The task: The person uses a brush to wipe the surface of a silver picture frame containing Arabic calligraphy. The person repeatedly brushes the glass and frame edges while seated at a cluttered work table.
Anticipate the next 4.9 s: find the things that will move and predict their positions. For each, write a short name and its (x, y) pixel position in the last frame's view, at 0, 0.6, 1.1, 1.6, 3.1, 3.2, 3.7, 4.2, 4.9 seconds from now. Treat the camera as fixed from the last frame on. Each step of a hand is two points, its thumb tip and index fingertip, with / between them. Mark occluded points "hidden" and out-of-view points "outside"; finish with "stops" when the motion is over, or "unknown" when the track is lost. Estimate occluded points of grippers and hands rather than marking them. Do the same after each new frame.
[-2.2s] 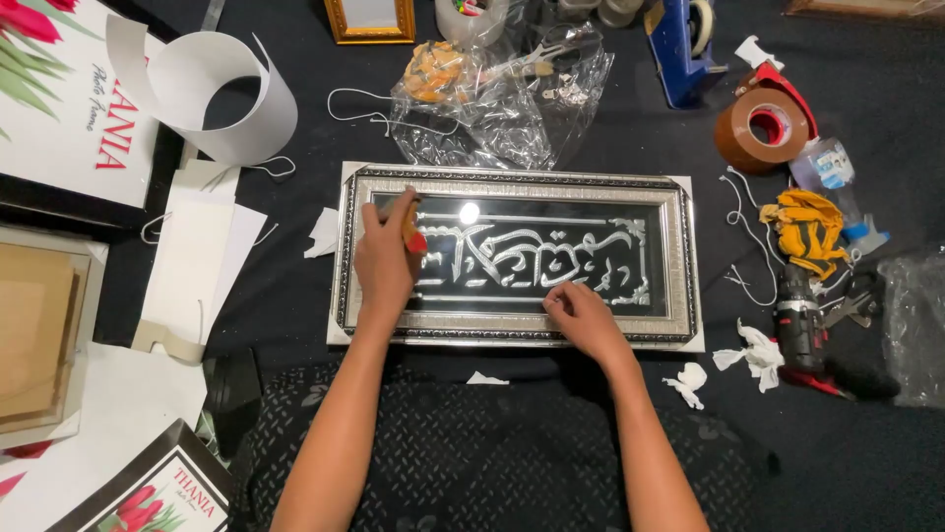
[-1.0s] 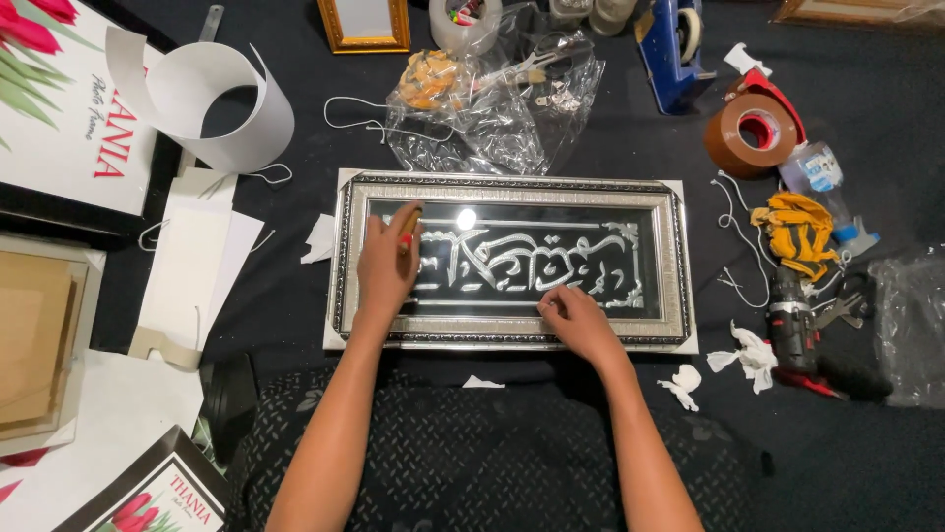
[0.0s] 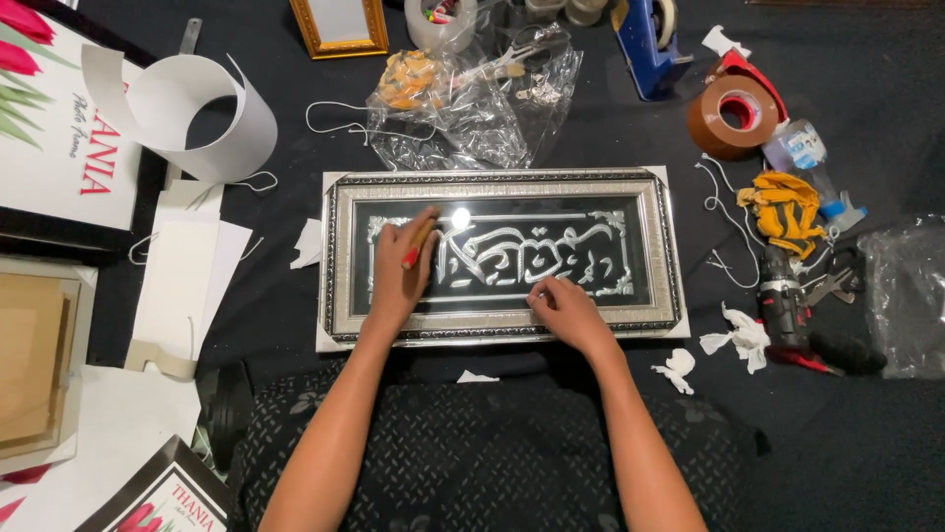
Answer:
wooden paintbrush with red tip: (419, 241) (417, 236) (428, 247) (435, 257) (430, 246) (405, 229) (428, 235) (433, 243) (441, 243)
left hand: (434, 235)/(431, 212) (442, 241)/(435, 217) (445, 247)/(441, 223) (461, 256)/(450, 243) (450, 250)/(440, 250) (408, 230)/(408, 228) (438, 242)/(432, 241) (454, 251)/(447, 254) (444, 252)/(434, 249)

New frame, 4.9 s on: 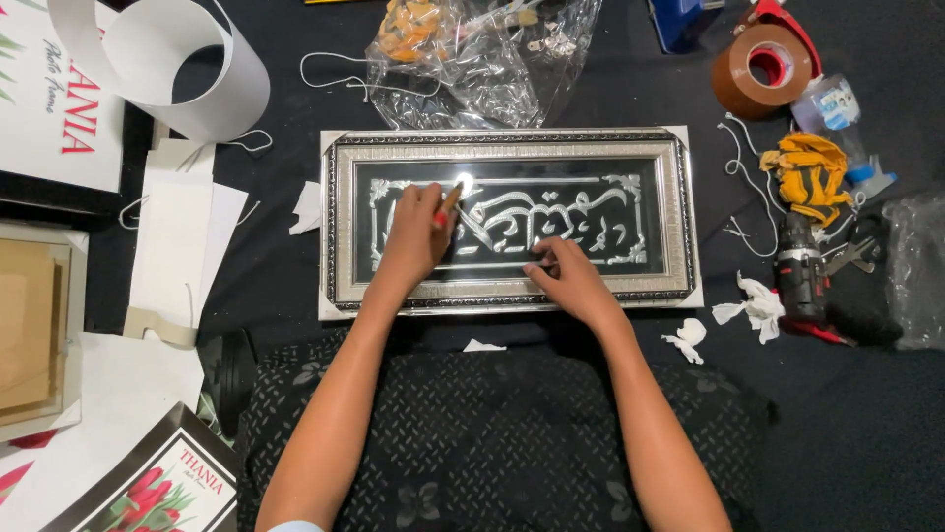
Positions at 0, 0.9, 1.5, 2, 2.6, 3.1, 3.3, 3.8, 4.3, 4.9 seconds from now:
wooden paintbrush with red tip: (447, 207) (531, 254) (528, 257) (605, 218) (583, 234) (573, 243) (589, 233) (569, 230) (609, 227) (637, 220)
left hand: (451, 217)/(440, 214) (453, 216)/(441, 212) (519, 271)/(504, 223) (489, 244)/(474, 221) (390, 227)/(337, 196) (405, 228)/(360, 189) (407, 231)/(361, 188) (429, 252)/(395, 204) (434, 261)/(396, 206) (434, 259)/(397, 210)
right hand: (526, 274)/(533, 255) (507, 263)/(510, 282) (535, 271)/(515, 246) (590, 226)/(597, 223) (556, 234)/(566, 241) (538, 247)/(551, 238) (555, 235)/(570, 240) (550, 240)/(545, 213) (590, 225)/(599, 214) (624, 225)/(629, 207)

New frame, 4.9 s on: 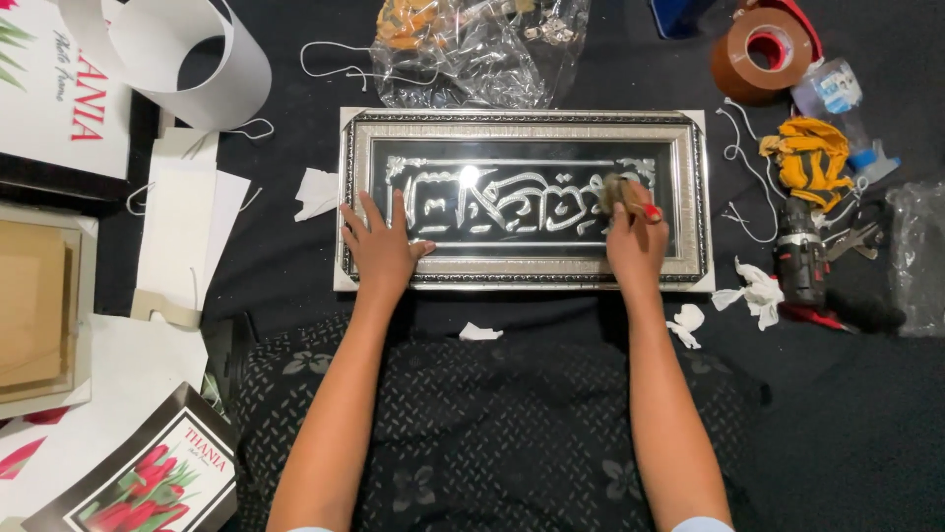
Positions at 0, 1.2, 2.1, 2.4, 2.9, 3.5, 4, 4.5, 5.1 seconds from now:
wooden paintbrush with red tip: (632, 202) (629, 207) (558, 220) (640, 205) (557, 220) (673, 199) (548, 241) (689, 229) (672, 227)
left hand: (432, 244)/(395, 195) (439, 230)/(406, 188) (444, 245)/(415, 194) (448, 244)/(419, 199) (450, 237)/(426, 203) stops
right hand: (618, 207)/(624, 189) (602, 208)/(615, 219) (519, 225)/(541, 242) (626, 206)/(635, 224) (543, 233)/(541, 208) (654, 206)/(664, 205) (528, 255)/(521, 216) (660, 237)/(677, 227) (656, 241)/(668, 239)

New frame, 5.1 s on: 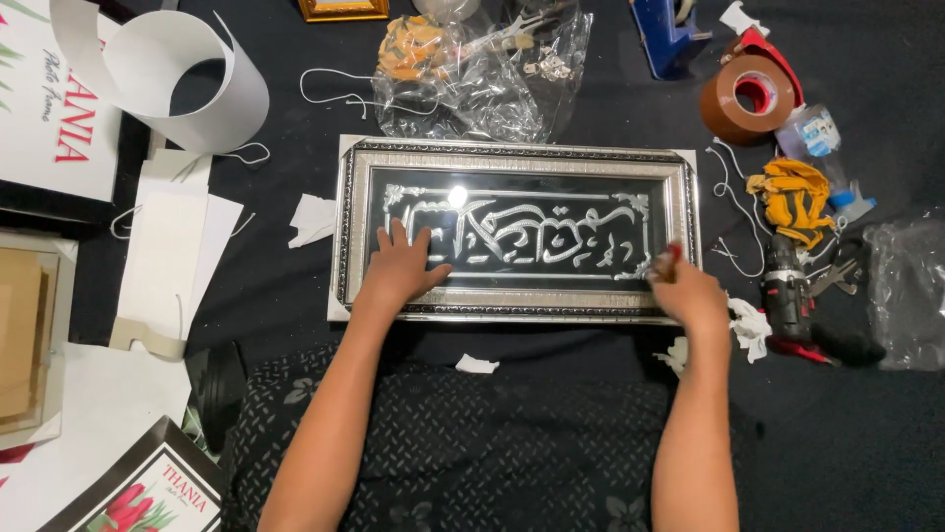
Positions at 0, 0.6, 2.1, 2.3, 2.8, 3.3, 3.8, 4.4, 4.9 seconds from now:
wooden paintbrush with red tip: (666, 263) (641, 259) (557, 266) (589, 254) (577, 252) (495, 291) (558, 261) (576, 254) (498, 279)
left hand: (451, 271)/(425, 235) (446, 252)/(421, 232) (419, 212)/(394, 182) (420, 210)/(395, 181) (414, 206)/(390, 178) (416, 204)/(391, 176) (411, 201)/(387, 173) (414, 205)/(391, 184) (421, 211)/(399, 194)
right hand: (651, 277)/(661, 274) (629, 285)/(637, 265) (514, 276)/(518, 253) (577, 256)/(576, 230) (555, 252)/(563, 239) (497, 306)/(485, 283) (561, 275)/(560, 248) (540, 253)/(557, 252) (485, 296)/(505, 286)

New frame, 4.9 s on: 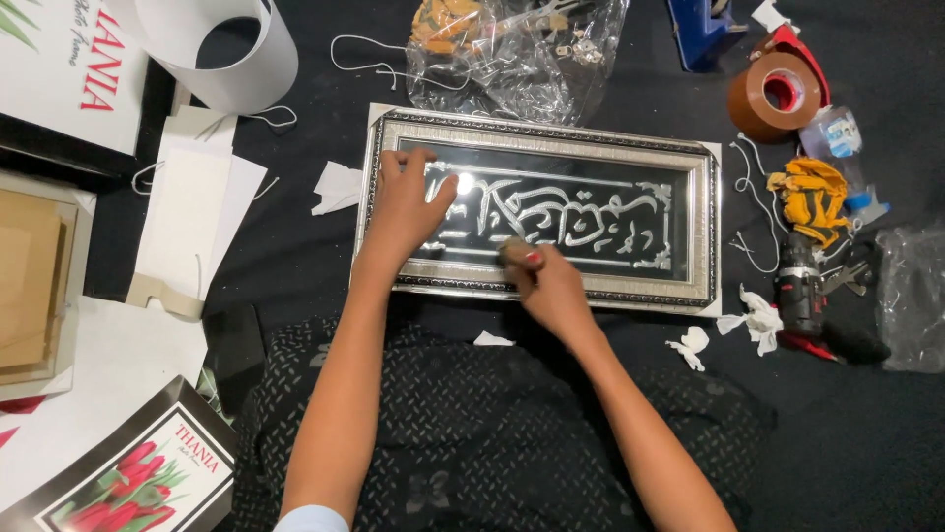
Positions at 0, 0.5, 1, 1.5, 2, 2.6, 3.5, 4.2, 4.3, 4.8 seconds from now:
wooden paintbrush with red tip: (521, 257) (651, 224) (534, 253) (558, 239) (669, 221) (530, 226) (491, 236) (457, 223) (482, 220) (434, 244)
left hand: (455, 181)/(432, 163) (454, 181)/(434, 164) (457, 183)/(436, 166) (462, 188)/(443, 172) (449, 177)/(428, 159) (437, 174)/(417, 154) (402, 152)/(384, 136) (383, 140)/(368, 129) (375, 139)/(358, 125) (382, 133)/(366, 123)
right hand: (509, 272)/(528, 264) (633, 222)/(634, 208) (503, 249)/(511, 249) (549, 249)/(543, 222) (651, 230)/(662, 215) (500, 233)/(512, 244) (464, 239)/(473, 228) (426, 224)/(437, 218) (448, 219)/(463, 214) (449, 262)/(452, 249)

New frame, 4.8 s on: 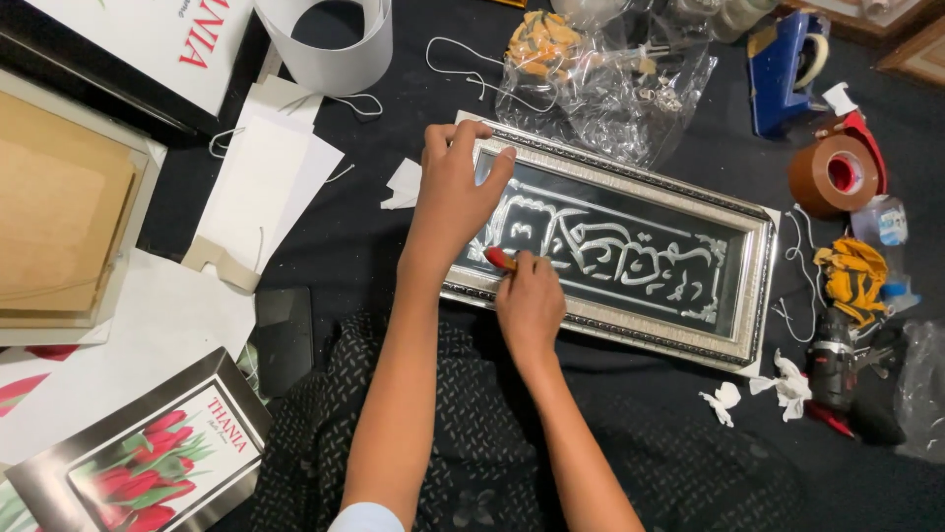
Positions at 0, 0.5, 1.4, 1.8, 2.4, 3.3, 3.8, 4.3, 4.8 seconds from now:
wooden paintbrush with red tip: (502, 262) (553, 254) (598, 281) (522, 244) (725, 319) (635, 263) (640, 286) (504, 229) (719, 283)
left hand: (513, 155)/(491, 140) (500, 150)/(482, 137) (520, 162)/(502, 147) (518, 171)/(500, 157) (529, 166)/(512, 153) (529, 161)/(520, 151) (541, 165)/(529, 157) (523, 158)/(514, 151) (525, 159)/(514, 152)
right hand: (513, 282)/(519, 269) (527, 247)/(539, 246) (595, 300)/(604, 290) (493, 238)/(499, 232) (718, 335)/(725, 313) (610, 257)/(625, 230) (650, 305)/(660, 279) (467, 222)/(462, 213) (707, 283)/(720, 265)

